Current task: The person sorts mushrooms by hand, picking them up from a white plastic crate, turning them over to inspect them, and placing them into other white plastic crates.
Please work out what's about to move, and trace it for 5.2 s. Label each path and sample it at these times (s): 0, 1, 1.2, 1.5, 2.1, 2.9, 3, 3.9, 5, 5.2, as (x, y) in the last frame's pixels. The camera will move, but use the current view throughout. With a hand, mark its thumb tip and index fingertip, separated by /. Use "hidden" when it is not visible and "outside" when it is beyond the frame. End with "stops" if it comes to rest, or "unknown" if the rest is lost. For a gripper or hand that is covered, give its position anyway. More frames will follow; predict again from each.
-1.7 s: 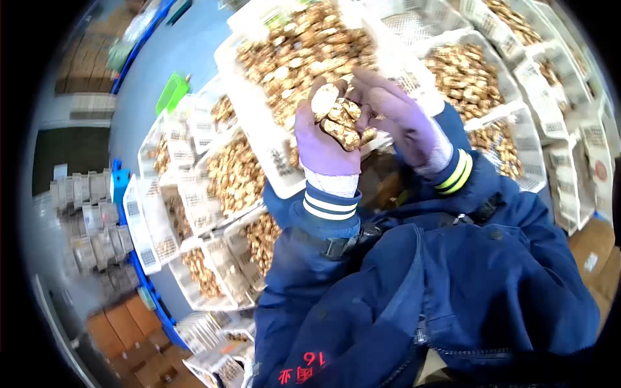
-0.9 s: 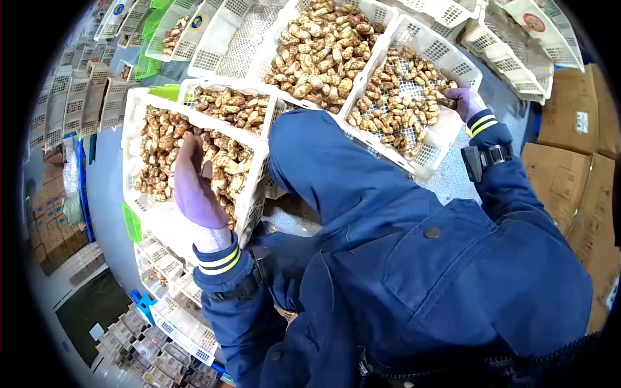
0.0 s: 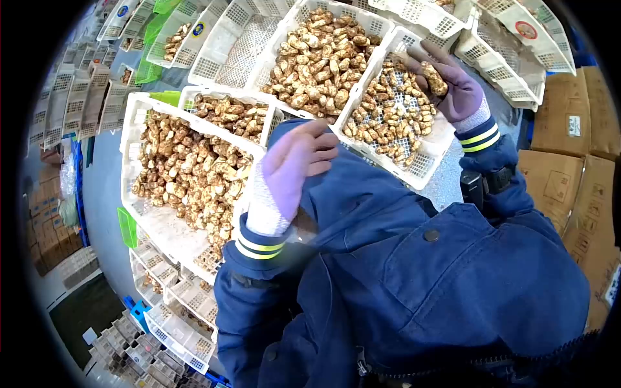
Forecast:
long brown mushroom: (434, 80) (247, 111) hidden hidden hidden hidden hidden hidden hidden hidden
stubby brown mushroom: hidden hidden (181, 241) (159, 291) hidden hidden hidden hidden hidden hidden
slender tan mushroom: hidden hidden hidden hidden hidden hidden hidden (199, 212) (205, 232) (204, 233)
left hand: (302, 132)/(320, 124) (171, 204)/(187, 169) (169, 242)/(174, 220) (158, 289)/(151, 284) (209, 154)/(203, 143) (210, 158)/(207, 155) (211, 162)/(209, 158) (166, 248)/(174, 225) (197, 242)/(192, 210) (201, 245)/(187, 219)
right hand: (443, 60)/(418, 48) (271, 127)/(233, 81) (200, 190)/(159, 166) (225, 142)/(206, 122) (236, 153)/(226, 125) (238, 153)/(230, 127) (237, 154)/(229, 129) (193, 208)/(190, 205) (225, 243)/(211, 233) (213, 225)/(224, 232)

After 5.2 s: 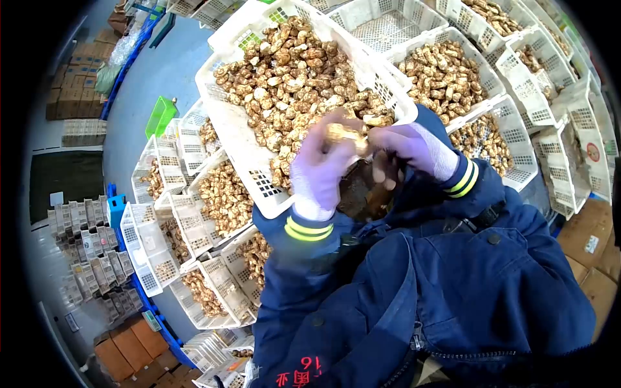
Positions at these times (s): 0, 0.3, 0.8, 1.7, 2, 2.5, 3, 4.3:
white plastic crate of mushrooms: (299, 99) (299, 99) (299, 99) (299, 99) (299, 99) (292, 109) (300, 105) (298, 107)
mottled brown mushroom: hidden hidden (333, 101) (302, 119) (286, 126) (193, 267) hidden hidden
left hand: (340, 144)/(331, 114) (188, 160)/(168, 155) (331, 136)/(333, 119) (299, 125)/(306, 107) (296, 136)/(291, 107) (186, 265)/(191, 259) (286, 123)/(291, 105) (306, 134)/(305, 133)
right hand: (382, 133)/(369, 149) (413, 85)/(400, 73) (427, 89)/(417, 76) (408, 95)/(396, 82) (398, 97)/(387, 81) (372, 93)/(361, 78) (378, 86)/(378, 55) (379, 85)/(378, 56)

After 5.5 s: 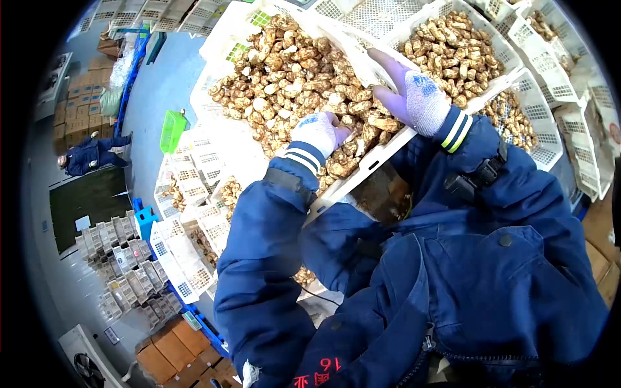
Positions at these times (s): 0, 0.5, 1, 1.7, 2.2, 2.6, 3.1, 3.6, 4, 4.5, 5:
white plastic crate of mushrooms: (299, 107) (297, 109) (297, 106) (288, 114) (294, 105) (295, 93) (299, 84) (294, 94) (293, 89) (290, 93) (279, 92)
handful of brown mushrooms: hidden (294, 112) (298, 120) (214, 202) hidden hidden hidden hidden hidden hidden hidden
large handful of brown mushrooms: hidden hidden hidden hidden hidden (299, 92) (282, 78) (265, 64) (289, 71) (290, 71) (284, 78)
left hand: (350, 131)/(332, 125) (301, 104)/(303, 94) (300, 114)/(304, 106) (192, 193)/(197, 177) (250, 71)/(248, 63) (304, 82)/(298, 78) (274, 47)/(256, 41) (272, 66)/(268, 58) (299, 75)/(289, 67) (300, 69)/(296, 65) (317, 76)/(311, 69)

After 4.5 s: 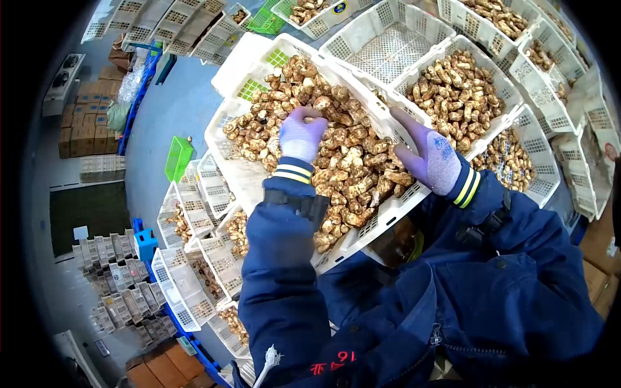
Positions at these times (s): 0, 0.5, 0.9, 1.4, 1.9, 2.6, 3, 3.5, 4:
white plastic crate of mushrooms: (312, 145) (304, 141) (301, 150) (303, 146) (307, 147) (310, 163) (312, 161) (315, 155) (314, 156)
large handful of brown mushrooms: (310, 120) (305, 128) (301, 136) (295, 145) (286, 159) (174, 197) hidden hidden hidden
left hand: (321, 119)/(317, 115) (335, 125)/(329, 117) (313, 148)/(298, 128) (292, 139)/(281, 126) (269, 154)/(271, 130) (159, 197)/(161, 185) (181, 144)/(176, 141) (295, 146)/(286, 133) (281, 125)/(281, 125)

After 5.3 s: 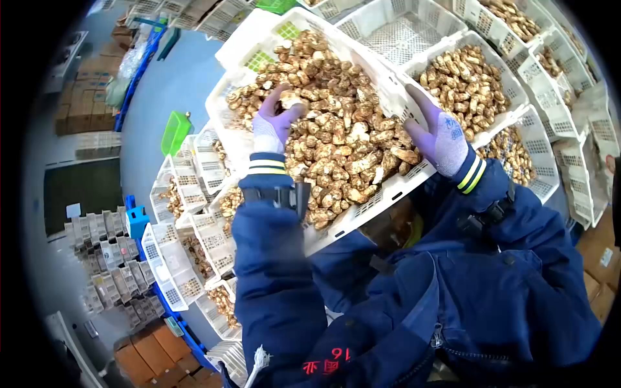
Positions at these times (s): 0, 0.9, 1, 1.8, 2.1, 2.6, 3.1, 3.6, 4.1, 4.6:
white plastic crate of mushrooms: (320, 126) (301, 134) (301, 134) (301, 134) (300, 143) (310, 138) (317, 115) (318, 116) (317, 121) (322, 120)
broken white-fleshed mushroom: (292, 100) (281, 114) (284, 115) (284, 116) (196, 196) hidden hidden hidden hidden hidden
handful of tan mushrooms: hidden hidden hidden hidden hidden hidden (288, 43) (277, 70) (295, 103) (262, 117)
left hand: (303, 108)/(286, 89) (275, 123)/(271, 99) (269, 123)/(272, 98) (275, 130)/(273, 101) (202, 213)/(191, 193) (176, 276)/(180, 265) (285, 54)/(284, 37) (284, 69)/(284, 73) (312, 119)/(304, 115) (253, 114)/(268, 97)
right hand: (412, 123)/(413, 87) (302, 76)/(290, 72) (298, 88)/(285, 82) (314, 105)/(307, 99) (379, 128)/(362, 101) (402, 121)/(399, 85) (410, 122)/(405, 79) stops

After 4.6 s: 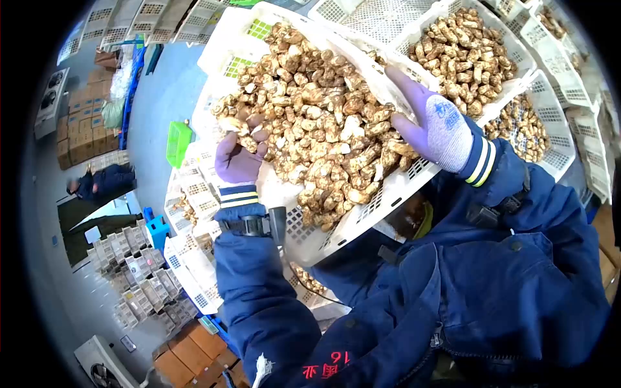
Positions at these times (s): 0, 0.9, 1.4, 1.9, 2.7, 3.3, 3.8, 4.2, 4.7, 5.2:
white plastic crate of mushrooms: (306, 126) (316, 129) (309, 126) (306, 133) (309, 124) (309, 134) (312, 141) (312, 128) (308, 144) (308, 137)
handful of tan mushrooms: (243, 134) (292, 123) (353, 134) (298, 174) (300, 174) (302, 173) hidden hidden hidden hidden
small bunch of mushrooms: hidden hidden hidden hidden hidden hidden hidden (338, 127) (181, 201) hidden
left hand: (233, 134)/(246, 111) (297, 110)/(299, 98) (360, 142)/(352, 122) (297, 171)/(307, 152) (374, 137)/(370, 128) (285, 165)/(311, 133) (199, 198)/(184, 196) (343, 141)/(330, 121) (158, 197)/(168, 182) (347, 136)/(334, 115)

